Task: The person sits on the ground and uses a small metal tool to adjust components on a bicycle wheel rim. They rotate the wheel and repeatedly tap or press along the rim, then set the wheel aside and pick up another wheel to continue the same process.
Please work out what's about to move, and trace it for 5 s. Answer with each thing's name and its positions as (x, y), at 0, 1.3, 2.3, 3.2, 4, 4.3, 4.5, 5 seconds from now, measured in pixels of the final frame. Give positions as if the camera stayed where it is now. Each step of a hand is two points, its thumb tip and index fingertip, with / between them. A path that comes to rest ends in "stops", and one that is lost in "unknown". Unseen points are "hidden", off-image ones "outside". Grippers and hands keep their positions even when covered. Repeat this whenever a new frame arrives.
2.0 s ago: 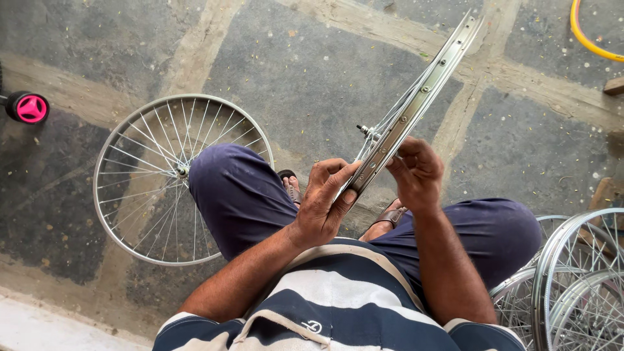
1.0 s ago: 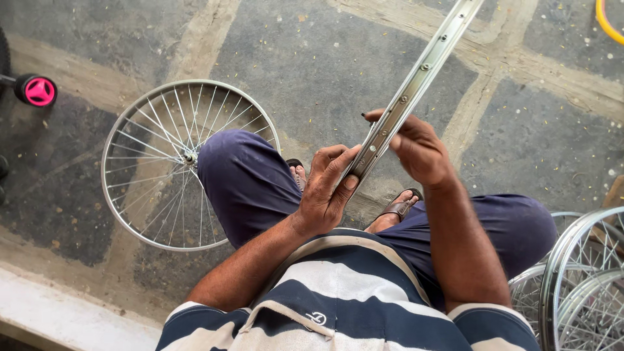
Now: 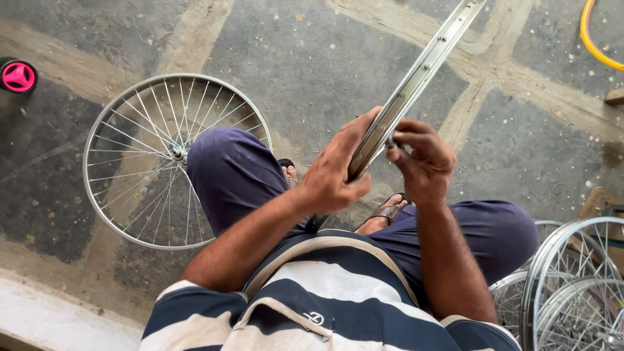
silver spoked bicycle wheel: (405, 98) (431, 104) (440, 110) (421, 112) (436, 111) stops
small metal spoke key: (393, 142) (389, 142) (392, 147) hidden (416, 161) hidden hidden hidden
left hand: (363, 178)/(371, 104) (388, 200)/(370, 118) (383, 202)/(369, 123) (412, 156)/(427, 67) (389, 201)/(384, 124) (390, 200)/(379, 125) (390, 200)/(373, 122) (388, 200)/(371, 127)
right hand: (393, 152)/(399, 138) (426, 130)/(398, 127) (384, 145)/(392, 135) (409, 155)/(413, 142) (390, 138)/(423, 147) (418, 165)/(411, 147) (414, 164)/(392, 140) (378, 160)/(380, 138)

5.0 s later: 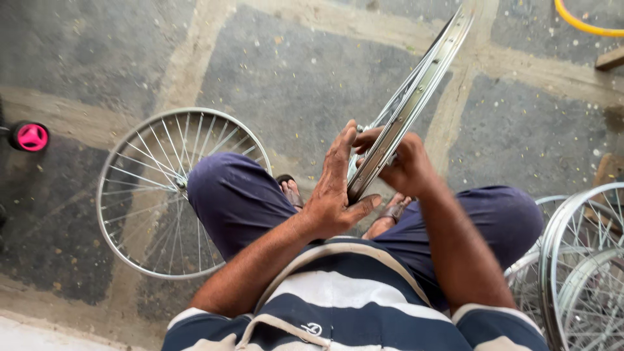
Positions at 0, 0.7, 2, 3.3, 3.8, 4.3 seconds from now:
silver spoked bicycle wheel: (409, 105) (398, 109) (408, 105) (401, 110) (401, 115) (392, 116)
small metal spoke key: hidden (392, 149) (376, 144) hidden hidden hidden
left hand: (377, 198)/(349, 130) (365, 191)/(365, 126) (378, 200)/(346, 126) (373, 200)/(342, 129) (377, 203)/(347, 129) (362, 202)/(338, 132)
right hand: (362, 161)/(361, 139) (375, 165)/(391, 141) (369, 126)/(366, 124) (362, 143)/(385, 157) (370, 172)/(369, 134) (347, 149)/(359, 129)

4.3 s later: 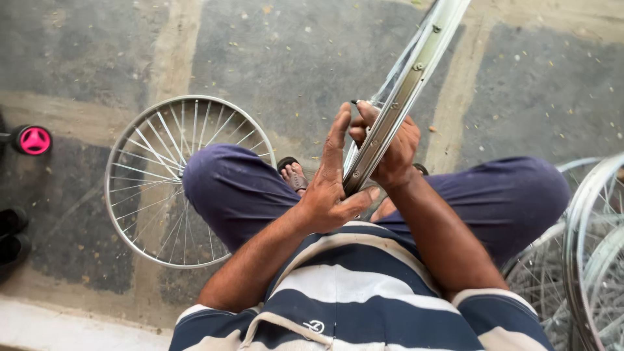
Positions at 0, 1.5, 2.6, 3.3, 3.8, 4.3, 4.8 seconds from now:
silver spoked bicycle wheel: (402, 94) (406, 98) (408, 82) (407, 87) (404, 80) (406, 76) (406, 70)
left hand: (371, 191)/(341, 116) (381, 181)/(362, 105) (384, 192)/(350, 108) (387, 191)/(351, 105) (414, 120)/(400, 28) (373, 181)/(346, 107) (382, 192)/(346, 108)
right hand: (353, 134)/(364, 112) (386, 146)/(390, 124) (387, 168)/(388, 126) (386, 156)/(370, 128) (400, 122)/(394, 99) (404, 129)/(385, 117) (393, 143)/(388, 126)

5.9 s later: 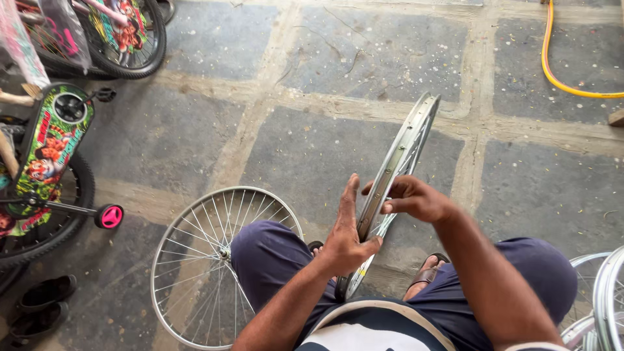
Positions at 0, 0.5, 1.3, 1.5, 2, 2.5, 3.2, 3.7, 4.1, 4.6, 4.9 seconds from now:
silver spoked bicycle wheel: (395, 175) (399, 180) (404, 180) (404, 181) (399, 183) (406, 188) (409, 200) (408, 197) (412, 191) (411, 191) (407, 193)
small metal spoke key: (387, 200) (402, 205) (413, 193) (414, 205) (417, 214) (419, 224) (423, 224) hidden hidden hidden (413, 225)
left hand: (376, 241)/(349, 179) (385, 246)/(359, 182) (376, 263)/(373, 240) (373, 273)/(369, 247) (356, 262)/(364, 248) (394, 193)/(413, 194) (391, 204)/(407, 206) (388, 209)/(407, 211) (389, 214)/(411, 213) (381, 215)/(401, 205) (386, 207)/(407, 210)
right hand: (385, 211)/(369, 195) (397, 211)/(394, 200) (403, 205)/(418, 189) (398, 207)/(407, 199) (384, 206)/(388, 184) (397, 219)/(402, 187) (393, 212)/(402, 194) (391, 217)/(398, 200) (397, 228)/(393, 195) (399, 217)/(396, 206) (395, 228)/(391, 196)

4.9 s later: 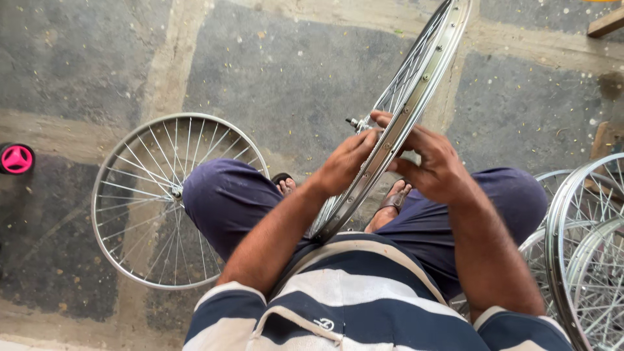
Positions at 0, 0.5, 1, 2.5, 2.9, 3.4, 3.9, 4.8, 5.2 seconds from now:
silver spoked bicycle wheel: (400, 117) (402, 115) (402, 113) (400, 98) (395, 94) (401, 89) (398, 82) (396, 85) (392, 99)
small metal spoke key: (409, 157) (410, 153) (410, 150) hidden hidden hidden hidden hidden (391, 143)
left hand: (372, 135)/(394, 135) (366, 144)/(386, 136) (355, 127)/(388, 125) (368, 192)/(352, 122) (361, 192)/(349, 125) (366, 193)/(348, 120) (357, 193)/(350, 117) stops
right hand: (388, 162)/(386, 124) (380, 151)/(389, 129) (372, 139)/(396, 134) (366, 156)/(370, 120) (374, 160)/(374, 136) (359, 138)/(373, 123) (351, 135)/(354, 108) (388, 145)/(382, 126) (368, 138)/(377, 123)

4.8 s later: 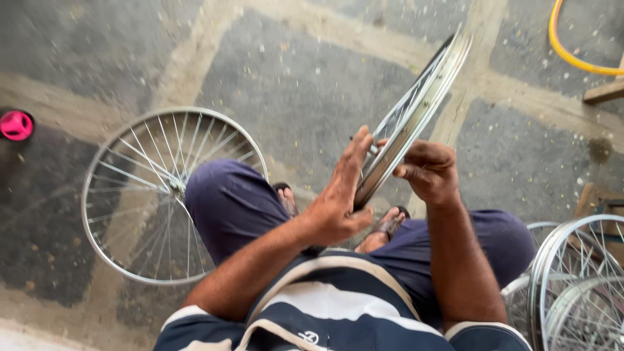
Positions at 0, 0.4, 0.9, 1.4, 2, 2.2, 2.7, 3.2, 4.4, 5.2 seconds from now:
silver spoked bicycle wheel: (414, 117) (407, 129) (417, 128) (411, 123) (409, 131) (409, 131) (411, 138) (402, 141) (412, 147) (411, 148)
small metal spoke key: hidden (399, 171) (399, 170) (399, 169) (400, 169) (402, 167) (407, 162) (412, 157) hidden hidden
left hand: (366, 209)/(365, 134) (365, 211)/(366, 138) (370, 212)/(370, 144) (367, 213)/(361, 141) (374, 212)/(370, 161) (364, 218)/(367, 196) (349, 243)/(350, 228) (365, 155)/(384, 145) (387, 159)/(407, 161) (389, 159)/(407, 169)
right hand: (397, 172)/(394, 153) (378, 163)/(389, 149) (362, 158)/(374, 144) (371, 164)/(379, 148) (379, 172)/(391, 166) (387, 178)/(387, 170) (409, 163)/(397, 147) (381, 158)/(405, 150) (392, 183)/(398, 152) (395, 186)/(399, 155)

